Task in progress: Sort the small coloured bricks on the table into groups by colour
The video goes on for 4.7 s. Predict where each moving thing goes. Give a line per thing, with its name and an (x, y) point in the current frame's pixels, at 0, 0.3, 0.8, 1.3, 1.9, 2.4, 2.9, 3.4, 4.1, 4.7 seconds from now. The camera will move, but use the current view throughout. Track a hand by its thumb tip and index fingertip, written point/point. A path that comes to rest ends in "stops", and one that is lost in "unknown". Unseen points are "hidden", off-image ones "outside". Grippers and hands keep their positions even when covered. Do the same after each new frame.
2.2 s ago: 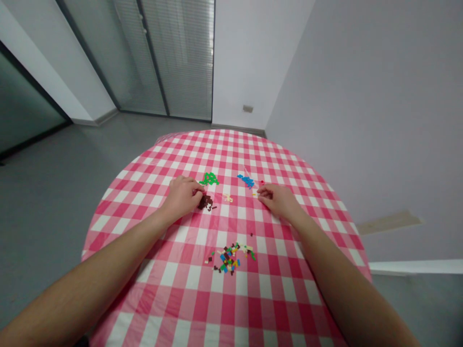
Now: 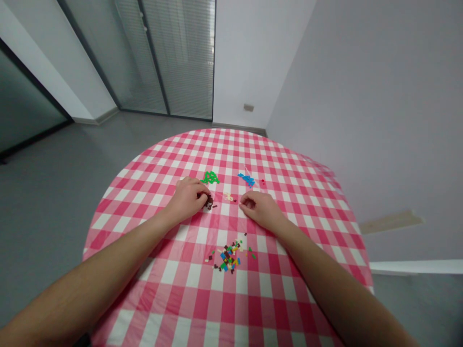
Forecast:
small dark brown brick: (245, 234) (245, 234) (245, 234) (245, 234) (245, 234) (245, 234) hidden hidden (227, 212) hidden
left hand: (204, 193)/(210, 198) (204, 194)/(209, 197) (204, 193)/(210, 197) (204, 193)/(209, 198) (224, 219)/(228, 223) (217, 218)/(224, 221) (214, 214)/(219, 219) (223, 209)/(224, 211) (225, 212)/(225, 215) (206, 208)/(205, 211)
right hand: (243, 205)/(241, 205) (241, 203)/(239, 201) (236, 201)/(233, 200) (235, 206)/(232, 209) (238, 215)/(230, 216) (251, 234)/(245, 237) (245, 223)/(240, 226) (231, 214)/(232, 210) (227, 216)/(232, 210) (250, 251)/(253, 246)

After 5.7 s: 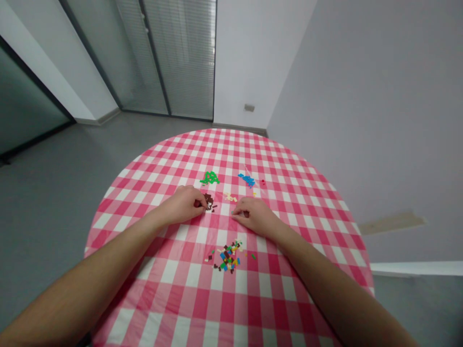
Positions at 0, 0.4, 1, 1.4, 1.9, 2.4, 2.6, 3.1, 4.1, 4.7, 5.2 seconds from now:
small green brick: hidden hidden hidden (226, 213) (201, 182) (202, 183) (202, 183) (202, 183) hidden hidden hidden
small green brick: (254, 256) (254, 256) (254, 256) (254, 256) (254, 257) hidden hidden hidden (228, 209) (196, 181) hidden
left hand: (201, 207)/(206, 211) (203, 203)/(207, 209) (227, 216)/(229, 219) (225, 213)/(227, 217) (201, 181)/(199, 182) (199, 183)/(199, 184) (194, 182)/(197, 182) (197, 183)/(202, 182) (225, 205)/(225, 209) (194, 180)/(194, 183) (195, 182)/(199, 184)
right hand: (233, 216)/(233, 219) (234, 214)/(230, 213) (229, 216)/(230, 213) (227, 217)/(233, 212) (256, 258)/(258, 252) (254, 231)/(253, 235) (250, 218)/(249, 222) (246, 217)/(243, 220) (234, 216)/(232, 217) stops

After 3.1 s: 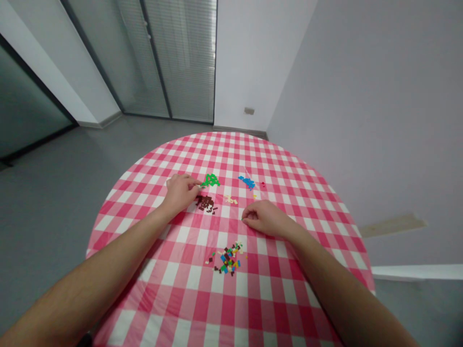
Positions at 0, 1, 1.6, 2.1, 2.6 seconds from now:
small green brick: hidden (229, 211) (196, 183) hidden hidden
left hand: (197, 186)/(202, 185) (225, 207)/(225, 211) (194, 182)/(194, 185) (196, 185)/(200, 186) (196, 184)/(202, 184)
right hand: (246, 219)/(243, 222) (234, 218)/(232, 219) (237, 216)/(234, 217) (237, 218)/(233, 219) (248, 244)/(243, 249)

